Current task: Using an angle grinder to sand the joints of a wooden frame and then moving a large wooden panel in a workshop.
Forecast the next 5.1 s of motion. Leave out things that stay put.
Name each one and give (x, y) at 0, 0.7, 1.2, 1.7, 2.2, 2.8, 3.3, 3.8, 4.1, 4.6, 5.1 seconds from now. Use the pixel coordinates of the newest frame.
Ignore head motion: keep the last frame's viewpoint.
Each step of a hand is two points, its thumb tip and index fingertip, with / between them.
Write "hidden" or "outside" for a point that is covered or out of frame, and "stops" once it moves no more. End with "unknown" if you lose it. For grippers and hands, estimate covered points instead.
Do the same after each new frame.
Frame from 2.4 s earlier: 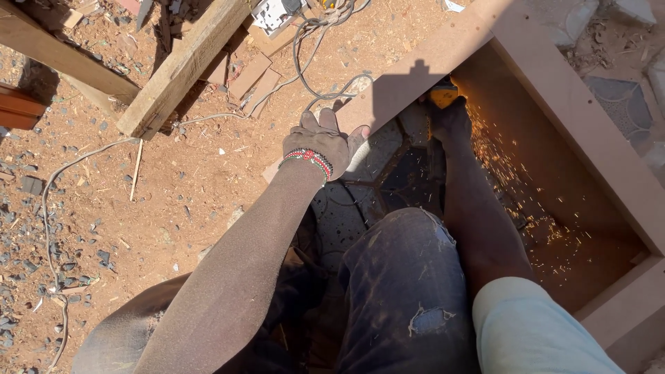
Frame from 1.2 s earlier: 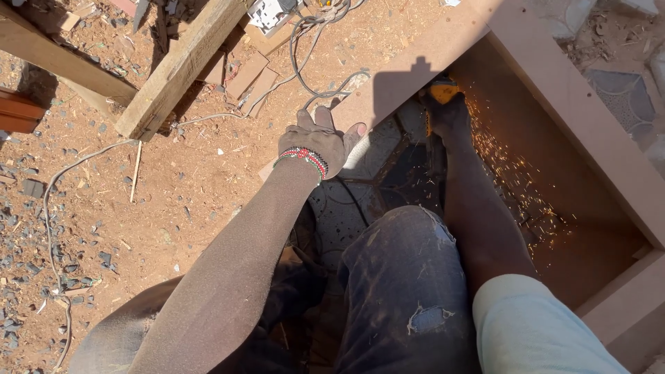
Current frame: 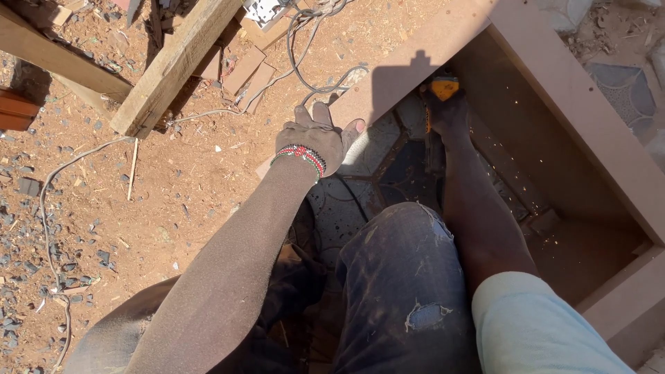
orange angle grinder: (444, 91) (445, 104) (444, 87) (432, 112) (444, 86) (434, 116) (441, 96) (442, 102) (426, 111) (426, 150) (444, 168)
left hand: (360, 115)/(331, 125) (366, 115)/(332, 127) (360, 119)/(322, 120) (358, 118)/(324, 120) (359, 120)/(319, 101) (359, 118)/(315, 109) (360, 122)/(317, 116) (359, 122)/(313, 119) (358, 122)/(310, 119) (357, 120)/(310, 116) (286, 110)/(320, 100)
right hand: (414, 79)/(447, 90) (420, 95)/(451, 105) (418, 79)/(450, 88) (407, 107)/(442, 112) (421, 80)/(452, 87) (411, 110)/(447, 117) (413, 89)/(449, 96) (422, 96)/(454, 100) (406, 108)/(437, 109) (403, 153)/(423, 147) (428, 178)/(439, 166)

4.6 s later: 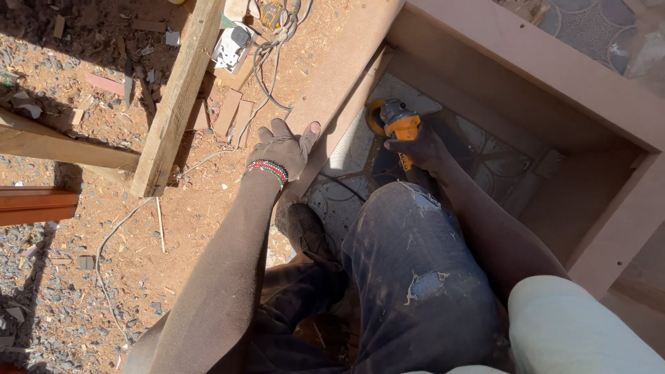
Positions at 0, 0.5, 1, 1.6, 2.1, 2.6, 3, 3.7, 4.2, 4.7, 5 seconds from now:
orange angle grinder: (403, 130) (425, 141) (427, 152) (188, 149) hidden hidden hidden hidden hidden hidden outside
left hand: (317, 123)/(281, 133) (263, 134)/(289, 116) (244, 86)/(234, 88) outside/(187, 300) unknown
right hand: (380, 139)/(401, 128) (411, 156)/(420, 141) (414, 174)/(429, 147) (98, 141)/(151, 75) unknown

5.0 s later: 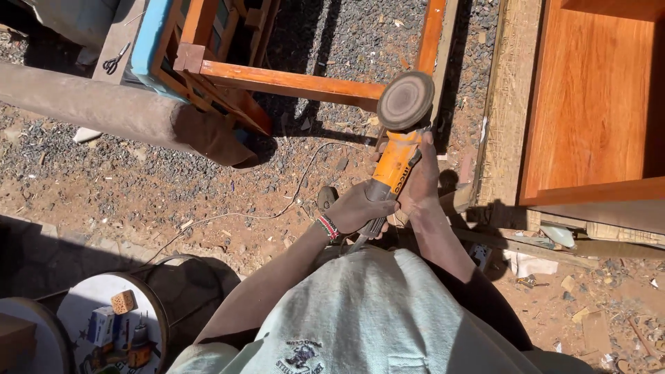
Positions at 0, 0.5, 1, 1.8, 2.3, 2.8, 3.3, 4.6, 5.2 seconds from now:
orange angle grinder: (398, 158) (347, 98) (346, 107) (349, 104) (351, 122) (409, 111) (470, 112) hidden hidden
left hand: (393, 202)/(386, 196) (334, 143)/(330, 137) (325, 141)/(321, 128) (316, 136)/(316, 122) (319, 145)/(320, 132) (372, 149)/(372, 130) (431, 135)/(430, 117) (600, 78)/(604, 52) (477, 263)/(473, 252)
right hand: (442, 139)/(416, 135) (389, 59)/(384, 94) (337, 13)/outside outside (381, 68)/(398, 70) (429, 88)/(496, 64) (543, 105)/(607, 87) (448, 260)/(446, 259) outside

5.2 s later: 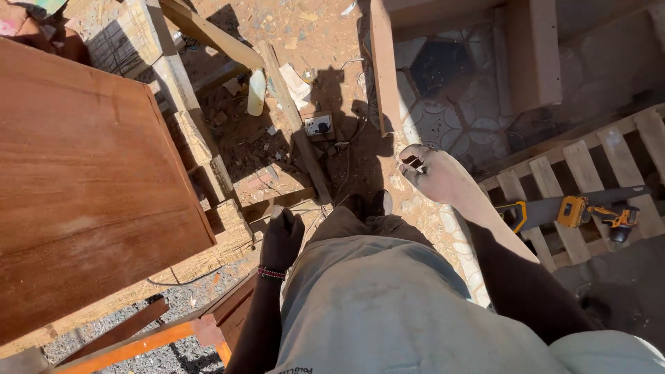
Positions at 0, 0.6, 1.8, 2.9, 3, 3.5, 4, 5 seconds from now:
left hand: (298, 217)/(292, 228) (431, 104)/(449, 78) outside/(314, 3) outside outside outside outside outside
right hand: (406, 171)/(403, 162) (410, 140)/(411, 131) outside outside outside outside outside outside/(429, 14)

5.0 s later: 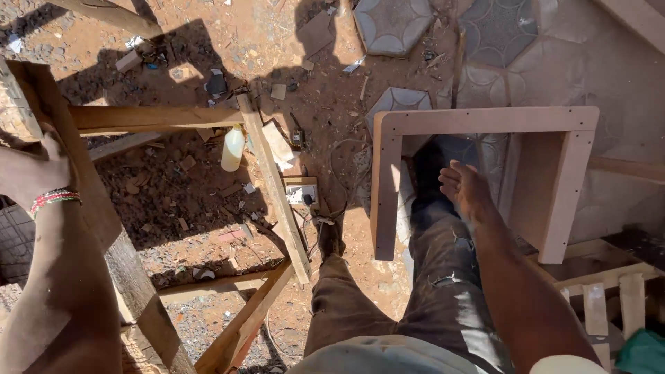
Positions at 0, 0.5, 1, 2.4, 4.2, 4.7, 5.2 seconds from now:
large U-shaped wooden frame: (485, 135) (494, 131) (521, 233) outside outside outside outside
left hand: (35, 121)/(29, 132) (364, 295)/(354, 287) (280, 219)/(282, 215) outside outside outside outside
right hand: (453, 161)/(450, 164) (529, 115)/(518, 128) (630, 305)/(573, 271) outside unknown

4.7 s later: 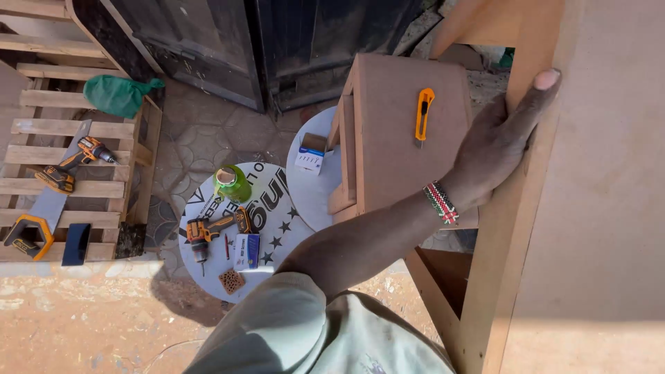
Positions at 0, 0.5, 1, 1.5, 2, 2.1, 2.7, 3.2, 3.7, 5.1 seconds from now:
large U-shaped wooden frame: (587, 197) (556, 154) (507, 159) (510, 164) (476, 163) (473, 161) (469, 158) (466, 151) (464, 152) (449, 156)
orange utility knife: (423, 115) (423, 115) (423, 115) (423, 115) (386, 128) (384, 130) (339, 147) (286, 129) stops
left hand: (550, 79)/(561, 113) (496, 74)/(486, 116) (439, 130)/(448, 144) (440, 119)/(444, 147) (407, 110)/(392, 138) (413, 120)/(399, 110) (386, 133)/(393, 136) (417, 183)/(397, 168) (429, 177)/(392, 175) (408, 161)/(382, 170)

